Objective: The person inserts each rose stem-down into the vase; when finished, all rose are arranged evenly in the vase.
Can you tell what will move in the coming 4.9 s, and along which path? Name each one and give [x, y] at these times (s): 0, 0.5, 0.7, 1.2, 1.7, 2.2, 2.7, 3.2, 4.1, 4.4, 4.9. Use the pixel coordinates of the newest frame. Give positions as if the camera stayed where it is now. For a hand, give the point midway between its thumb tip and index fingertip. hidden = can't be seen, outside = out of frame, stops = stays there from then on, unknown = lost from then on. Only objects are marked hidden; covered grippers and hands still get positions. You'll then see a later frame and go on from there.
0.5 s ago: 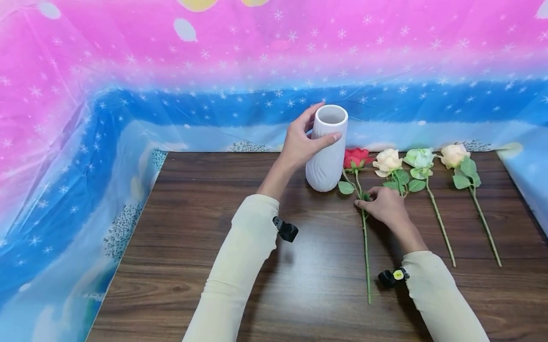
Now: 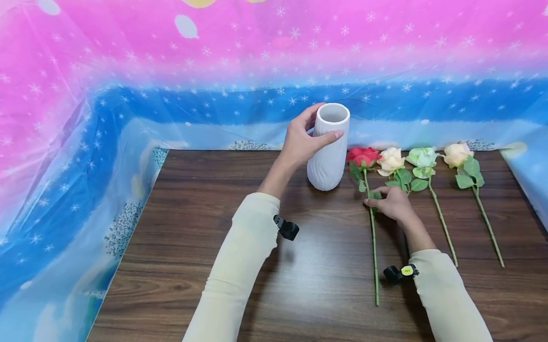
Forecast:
red rose: [369, 198] [373, 197] [372, 195] [374, 188] [380, 171] [386, 159] [400, 139] [412, 127] [432, 113] [441, 107] [465, 84]
right hand: [357, 197] [360, 193] [361, 191] [362, 180] [369, 161] [378, 151] [393, 132] [417, 116] [438, 104] [446, 98] [471, 77]

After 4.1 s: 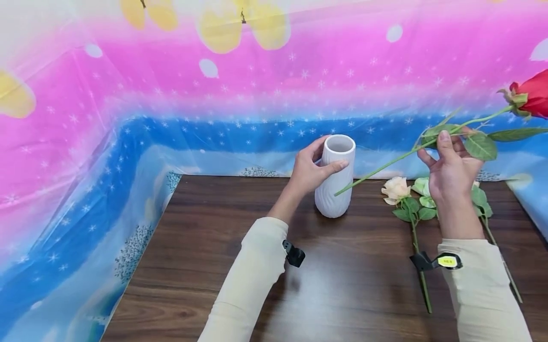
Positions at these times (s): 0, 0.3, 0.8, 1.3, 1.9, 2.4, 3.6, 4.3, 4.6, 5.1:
red rose: [433, 142] [442, 136] [462, 116] [484, 99] [492, 78] [461, 89] [429, 98] [419, 100] [401, 104] [386, 109]
right hand: [439, 133] [446, 128] [467, 110] [498, 94] [502, 72] [461, 82] [426, 95] [412, 97] [398, 100] [379, 103]

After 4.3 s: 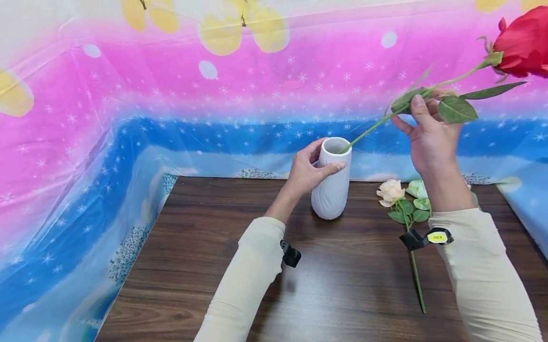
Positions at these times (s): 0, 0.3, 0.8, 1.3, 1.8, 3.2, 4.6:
red rose: [413, 104] [395, 107] [381, 112] [371, 116] [370, 121] [353, 134] [341, 144]
right hand: [407, 101] [393, 104] [375, 106] [365, 113] [363, 118] [346, 130] [352, 134]

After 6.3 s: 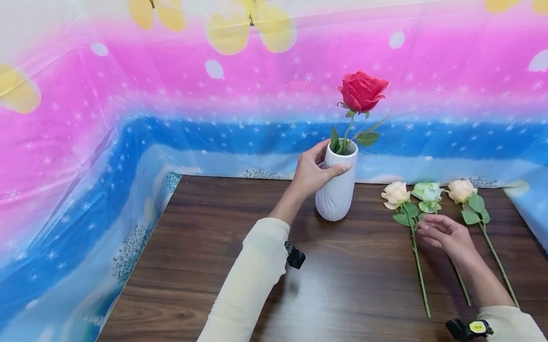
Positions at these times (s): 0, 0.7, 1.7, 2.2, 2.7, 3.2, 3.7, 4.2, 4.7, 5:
peach rose: [413, 234] [413, 234] [410, 233] [412, 232] [406, 232] [407, 227] [408, 222] [410, 213] [408, 201] [408, 196]
right hand: [409, 219] [402, 227] [399, 232] [400, 228] [391, 225] [392, 221] [394, 219] [398, 211] [395, 202] [395, 197]

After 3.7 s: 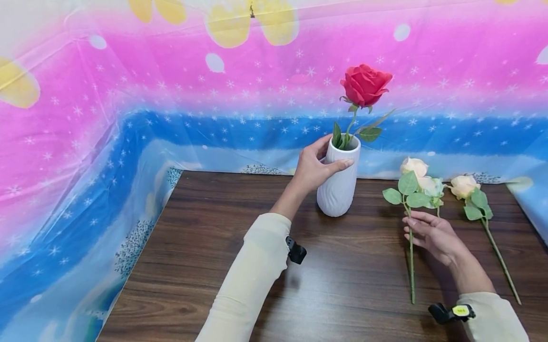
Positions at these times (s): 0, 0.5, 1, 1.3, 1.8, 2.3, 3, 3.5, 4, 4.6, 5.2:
peach rose: [410, 219] [412, 210] [411, 198] [411, 192] [413, 180] [416, 169] [415, 155] [419, 142] [424, 134] [439, 118] [468, 89]
right hand: [396, 215] [400, 207] [397, 198] [397, 193] [400, 185] [400, 176] [402, 159] [404, 147] [408, 136] [422, 119] [446, 92]

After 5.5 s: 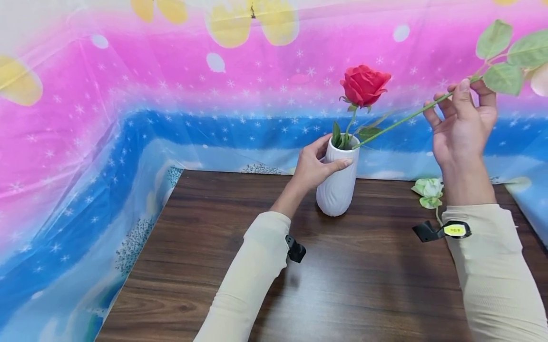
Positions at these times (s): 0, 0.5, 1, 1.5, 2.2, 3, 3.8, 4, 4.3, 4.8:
peach rose: [471, 81] [447, 85] [419, 93] [390, 105] [371, 118] [366, 119] [360, 122] [359, 127] [357, 134] [354, 136]
right hand: [449, 85] [426, 88] [400, 94] [374, 108] [356, 120] [352, 121] [349, 121] [357, 118] [364, 116] [357, 115]

